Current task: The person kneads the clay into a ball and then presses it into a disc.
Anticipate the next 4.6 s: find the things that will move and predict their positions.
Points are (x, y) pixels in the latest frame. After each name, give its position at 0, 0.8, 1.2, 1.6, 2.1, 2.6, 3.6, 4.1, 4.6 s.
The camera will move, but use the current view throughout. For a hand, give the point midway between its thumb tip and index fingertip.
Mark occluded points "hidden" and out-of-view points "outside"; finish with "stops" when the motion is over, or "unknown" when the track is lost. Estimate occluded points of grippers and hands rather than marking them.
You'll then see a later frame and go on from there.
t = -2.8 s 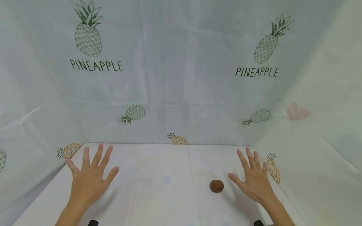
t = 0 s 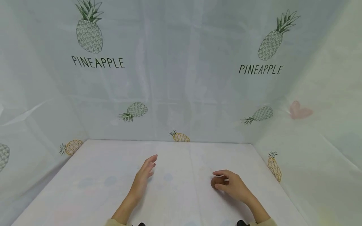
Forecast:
brown clay lump: (217, 183) (215, 181) (206, 175) (200, 174) (195, 172) (190, 168) (182, 164) (180, 164) (177, 163)
left hand: (154, 161) (159, 160) (161, 157) (161, 154) (162, 152) (163, 149) (165, 144) (166, 143) (164, 140)
right hand: (216, 183) (213, 182) (205, 176) (199, 175) (194, 173) (189, 169) (181, 164) (179, 164) (176, 163)

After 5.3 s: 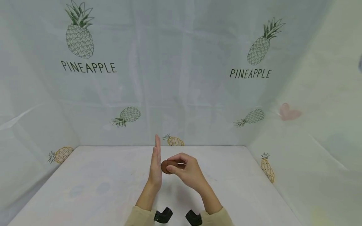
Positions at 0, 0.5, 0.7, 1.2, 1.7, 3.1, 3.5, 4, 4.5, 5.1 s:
brown clay lump: (168, 167) (167, 168) (167, 168) (166, 167) (174, 169) (182, 170) (178, 173) (175, 177) (184, 178) (172, 177)
left hand: (156, 143) (155, 143) (154, 142) (150, 141) (159, 144) (169, 148) (161, 147) (161, 147) (168, 152) (157, 145)
right hand: (168, 167) (166, 168) (165, 168) (167, 161) (175, 152) (200, 141) (193, 146) (199, 145) (201, 142) (191, 147)

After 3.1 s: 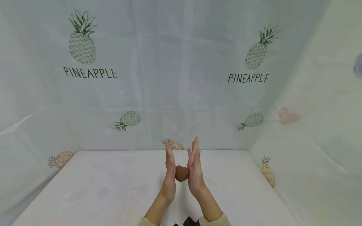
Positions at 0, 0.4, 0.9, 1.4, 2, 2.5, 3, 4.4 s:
brown clay lump: (182, 173) (177, 176) (175, 180) (183, 181) (171, 180) (180, 178) (174, 180) (175, 180)
left hand: (168, 151) (160, 150) (160, 150) (168, 155) (157, 148) (168, 153) (162, 151) (161, 151)
right hand: (199, 144) (192, 148) (198, 148) (200, 145) (190, 150) (200, 145) (189, 149) (187, 148)

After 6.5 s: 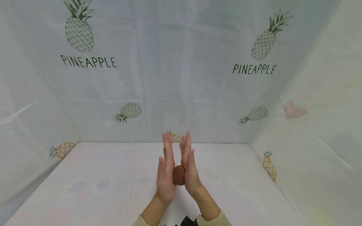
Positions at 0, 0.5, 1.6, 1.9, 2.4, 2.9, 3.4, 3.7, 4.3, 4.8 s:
brown clay lump: (179, 175) (168, 176) (181, 175) (177, 176) (178, 176) (186, 176) (180, 176) (173, 179) (173, 177) (182, 177)
left hand: (162, 147) (149, 141) (168, 147) (163, 145) (163, 144) (174, 148) (166, 146) (157, 143) (156, 142) (169, 148)
right hand: (192, 142) (181, 147) (193, 141) (186, 143) (190, 142) (202, 138) (192, 142) (183, 146) (183, 145) (195, 140)

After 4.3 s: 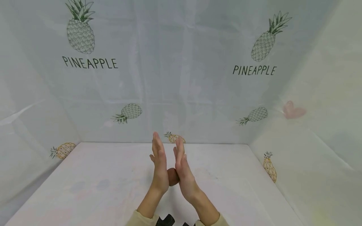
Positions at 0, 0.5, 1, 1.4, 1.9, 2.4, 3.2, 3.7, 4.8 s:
brown clay lump: (173, 177) (182, 178) (175, 179) (170, 178) (183, 177) (185, 177) (168, 178) (179, 179) (172, 179)
left hand: (157, 143) (170, 148) (158, 146) (154, 143) (172, 149) (171, 149) (147, 141) (166, 146) (154, 143)
right hand: (183, 145) (195, 141) (184, 146) (183, 147) (199, 140) (200, 139) (179, 149) (191, 143) (182, 147)

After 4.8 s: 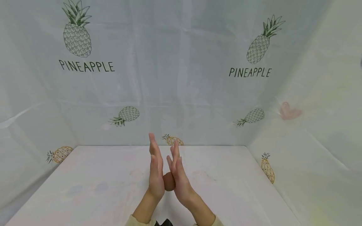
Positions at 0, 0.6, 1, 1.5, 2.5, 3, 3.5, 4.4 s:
brown clay lump: (169, 181) (176, 180) (186, 182) (186, 182) (172, 183) (181, 183) (176, 183) (169, 182)
left hand: (151, 145) (163, 150) (177, 156) (172, 154) (154, 147) (168, 152) (159, 150) (150, 145)
right hand: (179, 149) (189, 145) (201, 140) (200, 141) (185, 147) (196, 142) (186, 146) (182, 149)

